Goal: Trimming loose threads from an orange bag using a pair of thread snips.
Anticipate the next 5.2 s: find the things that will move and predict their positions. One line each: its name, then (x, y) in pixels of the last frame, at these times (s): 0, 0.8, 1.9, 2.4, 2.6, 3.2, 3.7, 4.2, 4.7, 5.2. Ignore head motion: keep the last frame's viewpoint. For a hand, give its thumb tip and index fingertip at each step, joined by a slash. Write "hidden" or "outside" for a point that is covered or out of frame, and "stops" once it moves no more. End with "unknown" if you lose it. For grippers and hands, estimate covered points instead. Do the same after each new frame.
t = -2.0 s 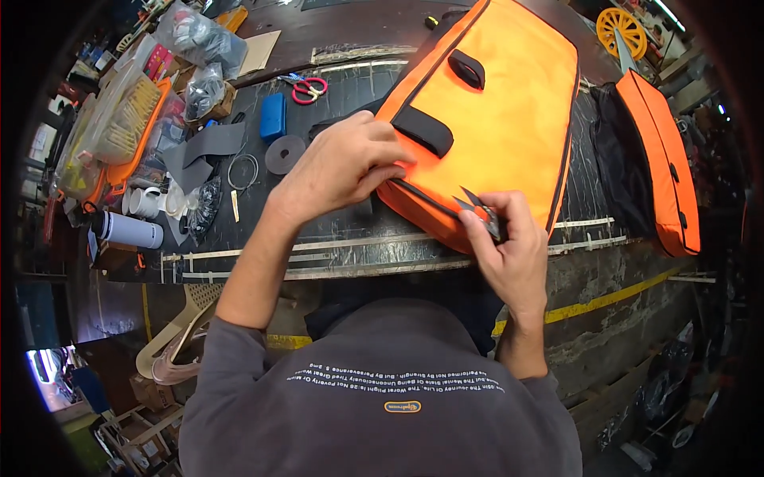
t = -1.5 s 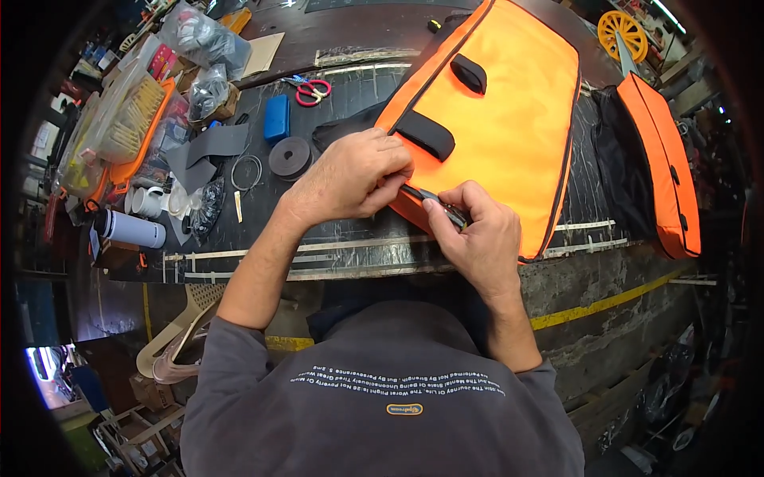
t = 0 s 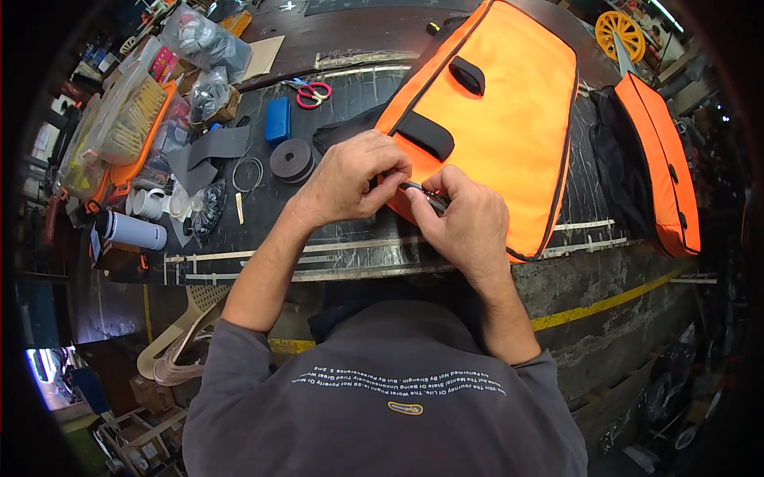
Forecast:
orange bag with black trim: (485, 125) (490, 127) (491, 126) (489, 126) (486, 124) (482, 122) (485, 121) (492, 128) (490, 144) (481, 149)
black thread snips: (427, 197) (502, 121) (443, 109) (450, 109) (455, 131) (474, 133) (475, 145) (475, 177) (516, 104) (515, 116)
left hand: (393, 176)/(395, 171) (419, 126)/(417, 117) (399, 142)/(396, 135) (261, 110)/(269, 112) (206, 106)/(205, 135) (263, 139)/(247, 150) (331, 73)/(324, 62) (403, 132)/(400, 108) (404, 93)/(404, 89) (369, 131)/(375, 124)
right hand: (413, 193)/(433, 192) (468, 138)/(491, 130) (424, 112)/(429, 119) (436, 112)/(433, 116) (447, 135)/(440, 138) (460, 147)/(469, 137) (462, 153)/(477, 148) (460, 177)/(474, 174) (493, 102)/(494, 98) (492, 125)/(497, 109)

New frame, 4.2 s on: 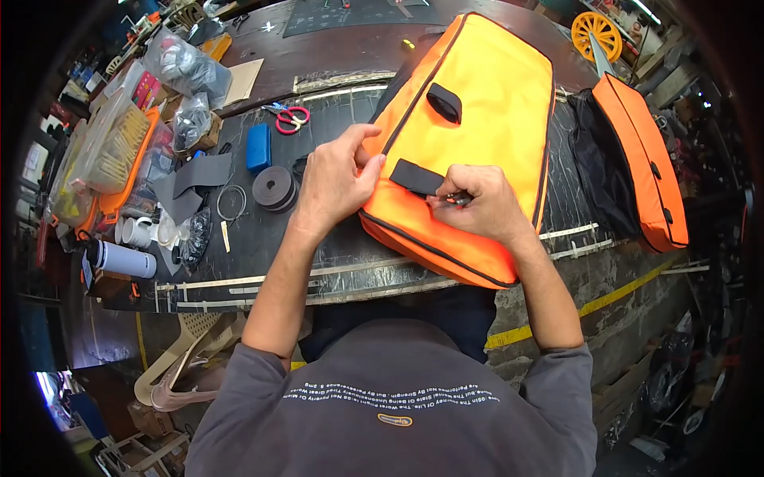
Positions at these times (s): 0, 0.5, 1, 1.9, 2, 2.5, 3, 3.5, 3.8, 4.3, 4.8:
orange bag with black trim: (466, 148) (465, 164) (458, 168) (458, 164) (459, 165) (476, 171) (454, 161) (424, 154) (425, 155) (430, 151) (424, 147)
black thread snips: (451, 198) (490, 120) (490, 132) (487, 238) (488, 242) (489, 249) (490, 255) (490, 260) (476, 277) (516, 163) hidden
left hand: (378, 159)/(374, 134) (377, 119)/(377, 115) (345, 160)/(350, 151) (374, 207)/(380, 201) (352, 189)/(349, 192) (408, 278)/(401, 233) (353, 245)/(347, 241) (394, 320)/(390, 302) (419, 308)/(399, 306) (406, 292)/(376, 297) (324, 267)/(280, 245)
right hand: (436, 199)/(449, 195) (467, 120)/(468, 116) (468, 143)/(472, 125) (464, 246)/(475, 218) (464, 247)/(478, 219) (567, 245)/(566, 250) (486, 296)/(499, 312) (464, 248)/(474, 272) (457, 261)/(468, 283) (506, 161)/(510, 149) (546, 136)/(534, 139)

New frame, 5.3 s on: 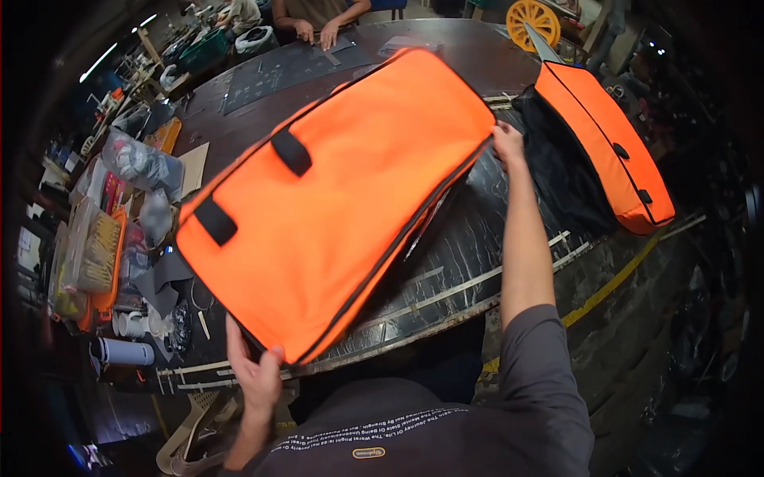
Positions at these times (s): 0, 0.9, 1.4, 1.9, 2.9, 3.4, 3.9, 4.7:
orange bag with black trim: (340, 200) (443, 210) (408, 235) (332, 262) (273, 244) (284, 252) (291, 259) (275, 256)
black thread snips: hidden hidden (496, 326) (442, 324) (320, 312) (305, 317) (312, 313) (321, 314)
left hand: (267, 345)/(236, 296) (343, 181)/(351, 154) (458, 335)/(439, 332) (333, 343)/(313, 341) (266, 324)/(263, 323) (257, 325)/(255, 323) (264, 326)/(256, 321) (271, 325)/(273, 322)
right hand: (493, 123)/(493, 124) (485, 304)/(504, 315) (479, 315)/(490, 301) (407, 327)/(402, 311) (314, 307)/(316, 301) (307, 313)/(311, 309) (308, 309)/(314, 305) (312, 308)/(319, 306)

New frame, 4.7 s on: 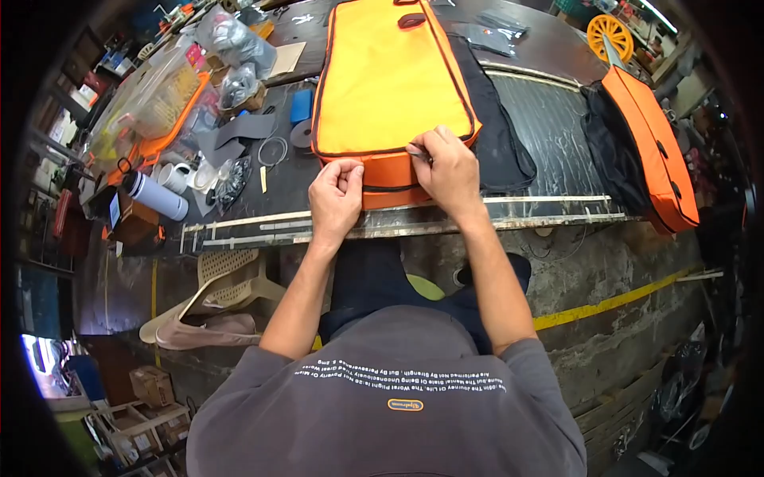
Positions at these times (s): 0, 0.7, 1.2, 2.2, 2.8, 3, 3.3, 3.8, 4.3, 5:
black thread snips: (419, 153) (406, 151) hidden hidden hidden hidden (381, 152) (389, 148) (398, 144) hidden
left hand: (356, 164)/(357, 164) (364, 173)/(360, 170) (357, 172)/(355, 173) (363, 177)/(350, 178) (359, 176)/(358, 177) (359, 175)/(358, 176) (367, 180)/(364, 183) (374, 181)/(371, 183) (375, 200)/(367, 211) (370, 193)/(366, 195)
right hand: (412, 146)/(420, 145) (410, 163)/(405, 142) (392, 164)/(382, 151) (393, 163)/(383, 150) (387, 164)/(375, 154) (383, 166)/(371, 155) (396, 157)/(385, 144) (406, 164)/(388, 150) (409, 152)/(404, 136) (411, 167)/(397, 150)

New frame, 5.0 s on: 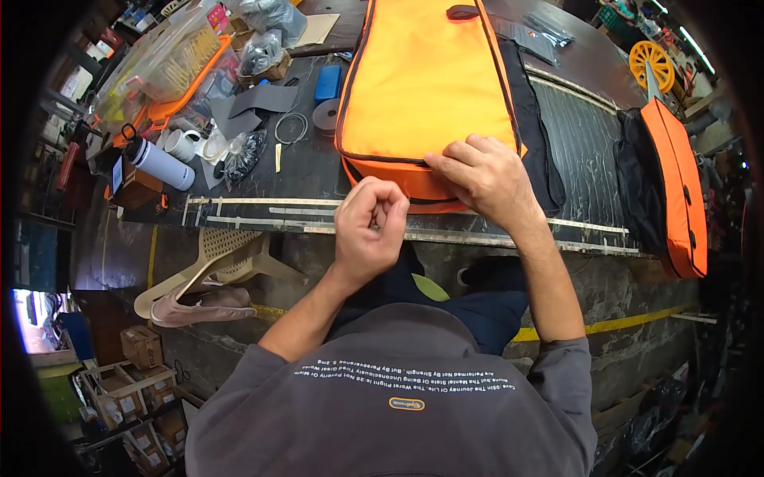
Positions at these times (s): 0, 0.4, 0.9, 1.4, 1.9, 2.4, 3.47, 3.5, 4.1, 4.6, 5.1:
orange bag with black trim: (427, 98) (428, 98) (436, 100) (456, 100) (471, 95) (517, 116) (486, 107) (484, 107) (486, 106) (478, 108) (467, 105)
black thread snips: hidden hidden (473, 164) (513, 176) (424, 174) (614, 232) (563, 226) (562, 226) (550, 221) (540, 213) (522, 206)
left hand: (399, 203)/(394, 205) (361, 186)/(360, 188) (347, 129)/(345, 116) (365, 136)/(366, 128) (399, 140)/(390, 140) (437, 125)/(404, 72) (465, 145)/(470, 103) (465, 143)/(468, 105) (457, 100)/(444, 106) (449, 130)/(464, 100) (419, 105)/(411, 105)
right hand: (446, 177)/(434, 158) (435, 176)/(423, 153) (460, 165)/(478, 163) (487, 173)/(506, 173) (425, 175)/(439, 165) (588, 199)/(590, 204) (526, 197)/(531, 203) (522, 197)/(528, 203) (515, 197)/(524, 205) (510, 195)/(525, 202) (496, 197)/(516, 195)

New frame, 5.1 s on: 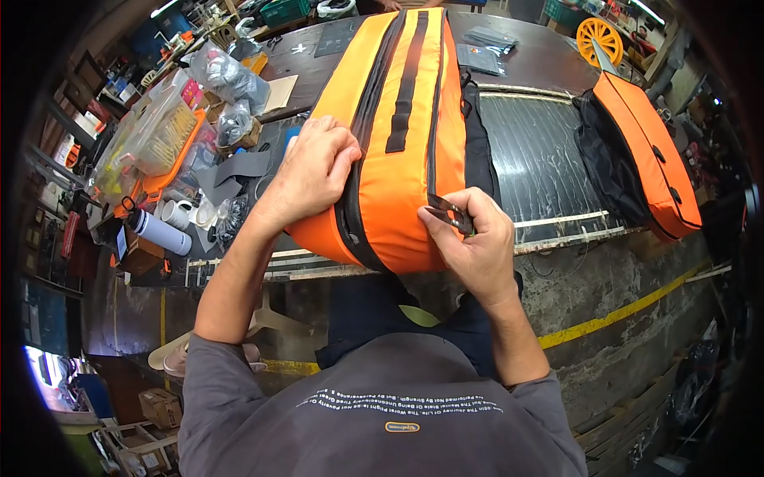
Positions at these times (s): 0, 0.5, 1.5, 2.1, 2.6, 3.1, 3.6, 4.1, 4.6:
black thread snips: (451, 215) (415, 160) (469, 188) (485, 172) (452, 173) (445, 192) (476, 208) (469, 216) (401, 172)
left hand: (349, 151)/(344, 153) (353, 113)/(360, 127) (372, 200)/(360, 187) (341, 211)/(340, 192) (357, 214)/(345, 207) (363, 148)/(350, 154) (375, 168)/(359, 174) (363, 203)/(354, 201) (376, 203)/(375, 198)
right hand: (424, 213)/(444, 206) (405, 161)/(419, 146) (421, 190)/(461, 202) (434, 165)/(460, 186) (415, 164)/(438, 189) (412, 180)/(436, 204) (436, 195)/(460, 218) (437, 197)/(456, 212) (392, 181)/(393, 167)

